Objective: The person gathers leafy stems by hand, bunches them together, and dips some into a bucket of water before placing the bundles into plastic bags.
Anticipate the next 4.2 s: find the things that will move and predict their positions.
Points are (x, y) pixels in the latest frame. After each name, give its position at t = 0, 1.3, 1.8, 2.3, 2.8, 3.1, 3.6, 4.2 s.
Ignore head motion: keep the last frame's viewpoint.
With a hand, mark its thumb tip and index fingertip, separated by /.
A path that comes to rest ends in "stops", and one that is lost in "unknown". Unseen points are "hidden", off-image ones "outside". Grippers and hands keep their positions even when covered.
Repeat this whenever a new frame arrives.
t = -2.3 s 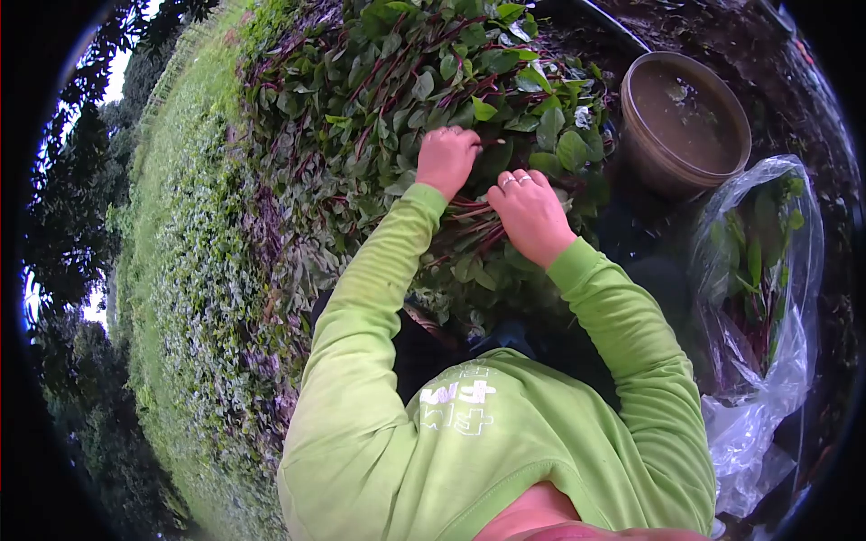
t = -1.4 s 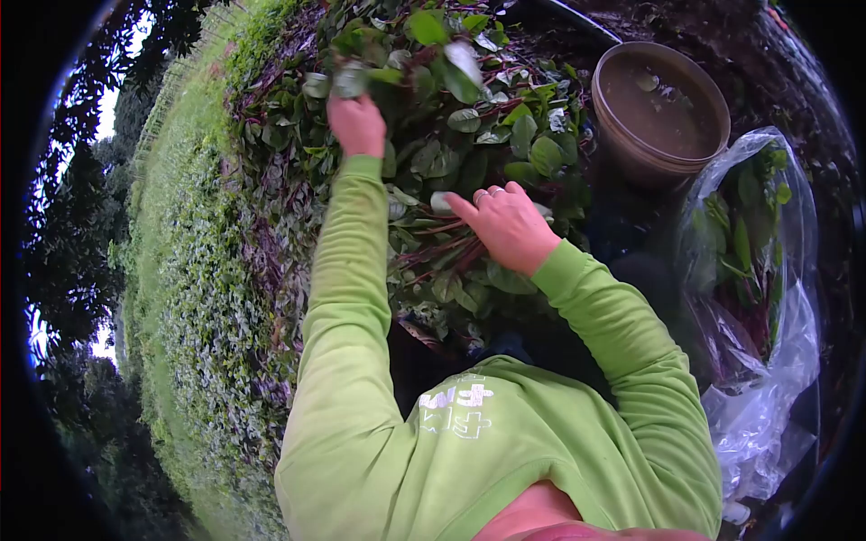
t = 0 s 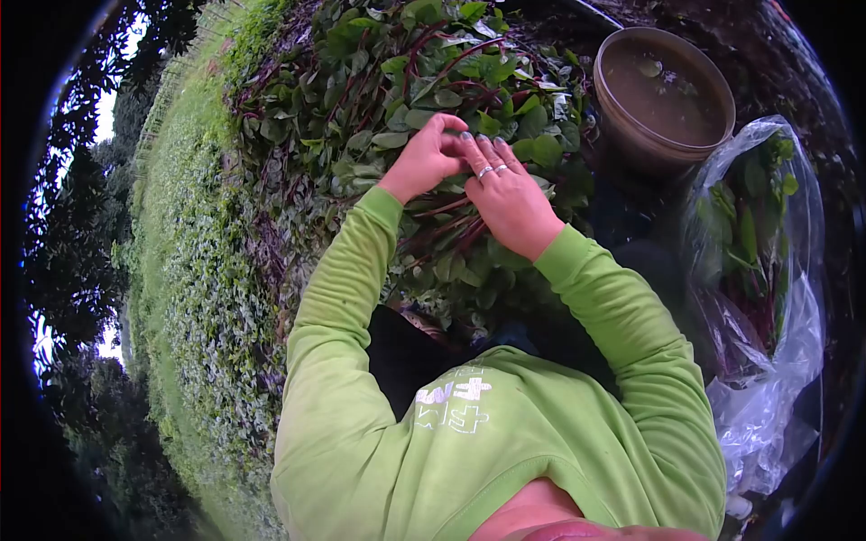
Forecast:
left hand: (467, 161)/(466, 130) (472, 109)/(471, 95) (457, 151)/(463, 150) (447, 90)/(445, 78) (438, 147)/(447, 133) (461, 143)/(465, 132) (461, 161)/(458, 150) (416, 53)/(413, 29)
right hand: (481, 193)/(483, 181) (487, 185)/(487, 175) (482, 183)/(478, 174) (492, 187)/(485, 179) (472, 196)/(469, 189) (484, 203)/(453, 174) (486, 208)/(477, 189) (475, 214)/(467, 192)

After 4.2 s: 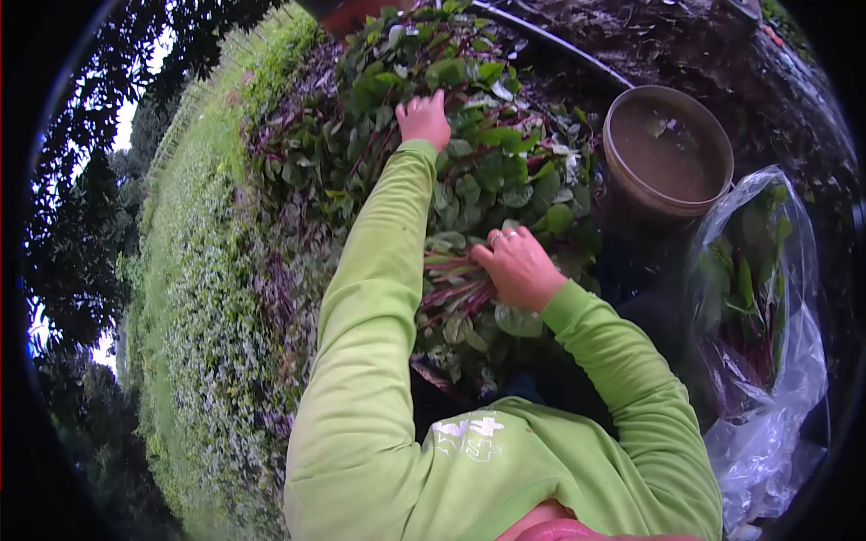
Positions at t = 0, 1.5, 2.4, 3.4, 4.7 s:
bunch of red-stemmed leafy greens: (484, 281) (486, 276) (485, 276) (637, 98) (756, 302)
clear plastic bag: (752, 291) (752, 291) (752, 291) (752, 291) (753, 327)
left hand: (439, 115)/(437, 91) (467, 159)/(468, 153) (451, 227)/(459, 235) (657, 323)/(676, 308) (789, 218)/(781, 204)
right hand: (494, 276)/(486, 255) (501, 264)/(485, 239) (495, 265)/(481, 244) (744, 168)/(752, 108) (793, 357)/(790, 347)

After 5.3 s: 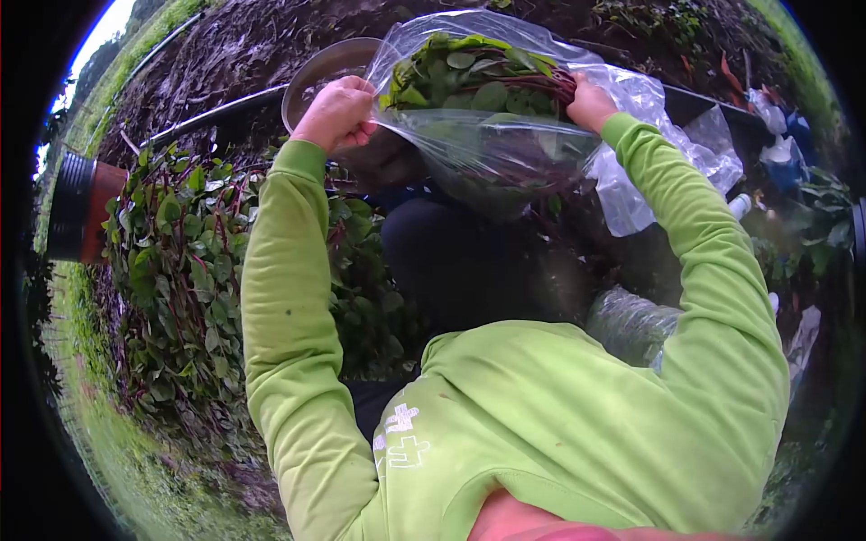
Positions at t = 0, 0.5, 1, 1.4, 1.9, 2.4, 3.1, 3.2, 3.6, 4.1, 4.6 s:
bunch of red-stemmed leafy greens: (480, 92) (478, 94) (463, 102) stops
bunch of red-stemmed leafy greens: hidden hidden (250, 254) (251, 275) (284, 302) (288, 332) (297, 341) (302, 335) (317, 358) (345, 362) (364, 370)
left hand: (368, 105)/(379, 96) (331, 271)/(333, 250) (245, 285)/(234, 286) (253, 306)/(245, 301) (297, 310)/(263, 305) (310, 316)/(320, 310) (346, 325)/(344, 325) (351, 335)/(351, 336) (314, 373)/(303, 366) (336, 380)/(336, 380) (311, 326)/(307, 312)
right hand: (570, 102)/(575, 81) (575, 115)/(550, 72) (283, 224)/(273, 214) (259, 220)/(263, 235) (282, 274)/(283, 276) (323, 308)/(316, 306) (331, 320)/(330, 319) (328, 309)/(324, 306) (336, 338)/(327, 338) (357, 349)/(354, 351) (374, 358)/(364, 359)

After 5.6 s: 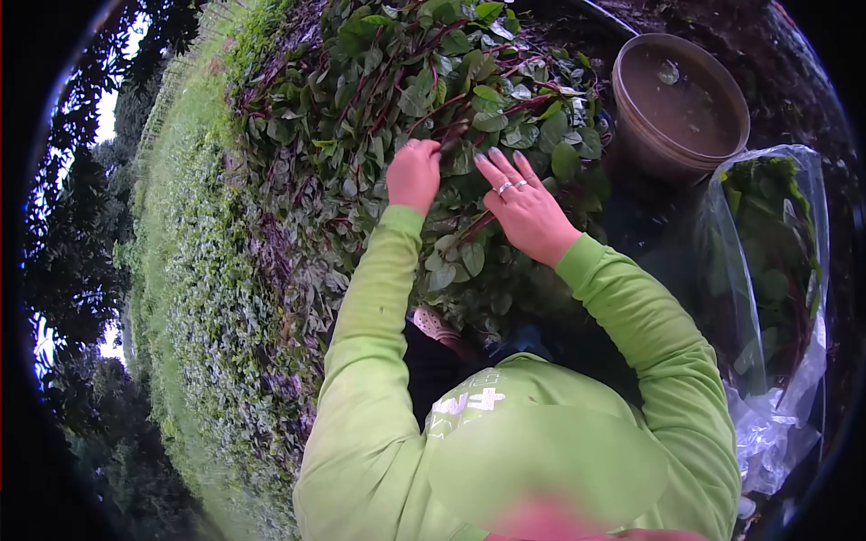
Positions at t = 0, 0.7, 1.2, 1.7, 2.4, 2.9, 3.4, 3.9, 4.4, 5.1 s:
bunch of red-stemmed leafy greens: (476, 230) (472, 224) (472, 216) (475, 211) (472, 225) (475, 221) (469, 271) (469, 235) (477, 227) (472, 240)
left hand: (439, 158)/(435, 147) (442, 133)/(439, 119) (457, 150)/(455, 140) (430, 117)/(429, 101) (457, 195)/(459, 181) (468, 203)/(480, 195) (428, 194)/(440, 179) (441, 199)/(451, 182) (437, 142)/(438, 127) (453, 161)/(448, 145)
right hand: (498, 208)/(494, 199) (493, 210)/(483, 204) (488, 200)/(485, 192) (495, 196)/(486, 187) (491, 207)/(493, 198) (492, 210)/(486, 199) (494, 254)/(487, 249) (491, 215)/(481, 207) (495, 204)/(493, 198) (492, 218)/(484, 214)

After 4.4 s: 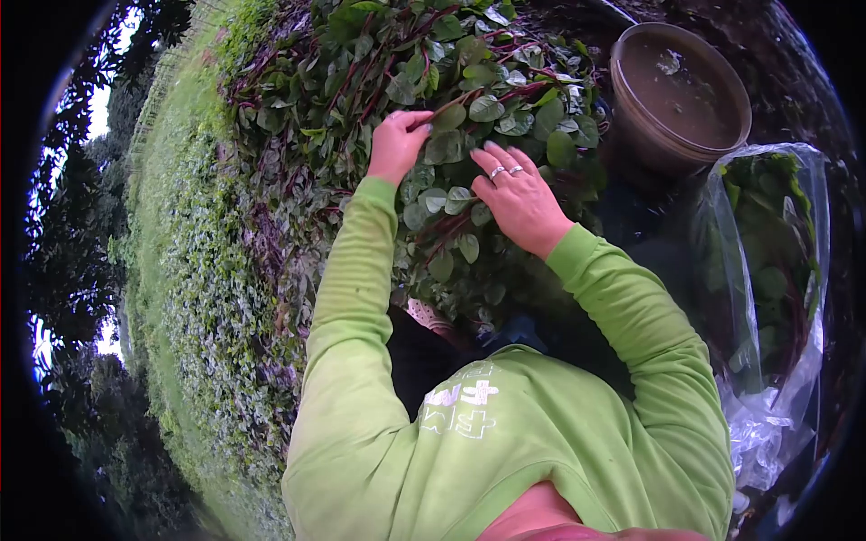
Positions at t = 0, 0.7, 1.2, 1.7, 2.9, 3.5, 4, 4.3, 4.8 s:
bunch of red-stemmed leafy greens: (468, 216) (464, 230) (467, 222) (492, 222) (500, 212) (495, 210) (487, 220) (489, 228) (486, 239)
left hand: (428, 129)/(429, 114) (445, 149)/(439, 132) (450, 188)/(460, 176) (495, 115)/(496, 107) (502, 120)/(495, 107) (492, 142)/(495, 124) (460, 123)/(457, 113) (458, 139)/(460, 122) (478, 195)/(487, 191)
right hand: (487, 193)/(485, 187) (484, 207)/(476, 203) (486, 200)/(479, 194) (507, 200)/(505, 194) (522, 190)/(521, 186) (519, 171)/(517, 160) (519, 201)/(512, 194) (525, 213)/(521, 207) (502, 217)/(497, 207)

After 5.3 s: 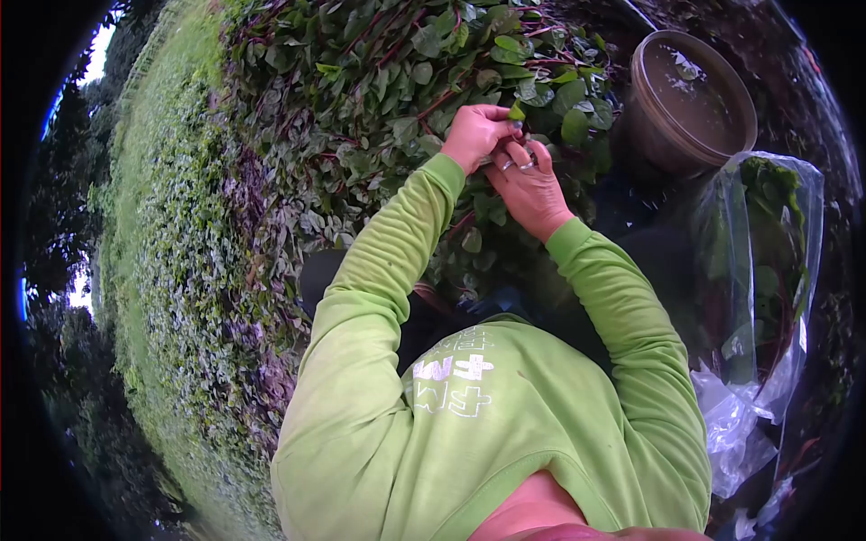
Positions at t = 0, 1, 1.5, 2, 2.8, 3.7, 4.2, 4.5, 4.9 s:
left hand: (518, 125)/(520, 116) (469, 176)/(476, 162) (461, 101)/(457, 85) (459, 132)/(455, 115) (478, 102)/(479, 95) (474, 113)/(471, 124) (500, 155)/(502, 149) (491, 144)/(491, 140) (476, 84)/(471, 75)
right hand: (502, 180)/(495, 171) (501, 185)/(497, 178) (508, 181)/(504, 175) (507, 182)/(507, 174) (508, 189)/(502, 184) (499, 192)/(495, 185) (491, 203)/(487, 196) (487, 201)/(485, 195) (496, 179)/(492, 171)

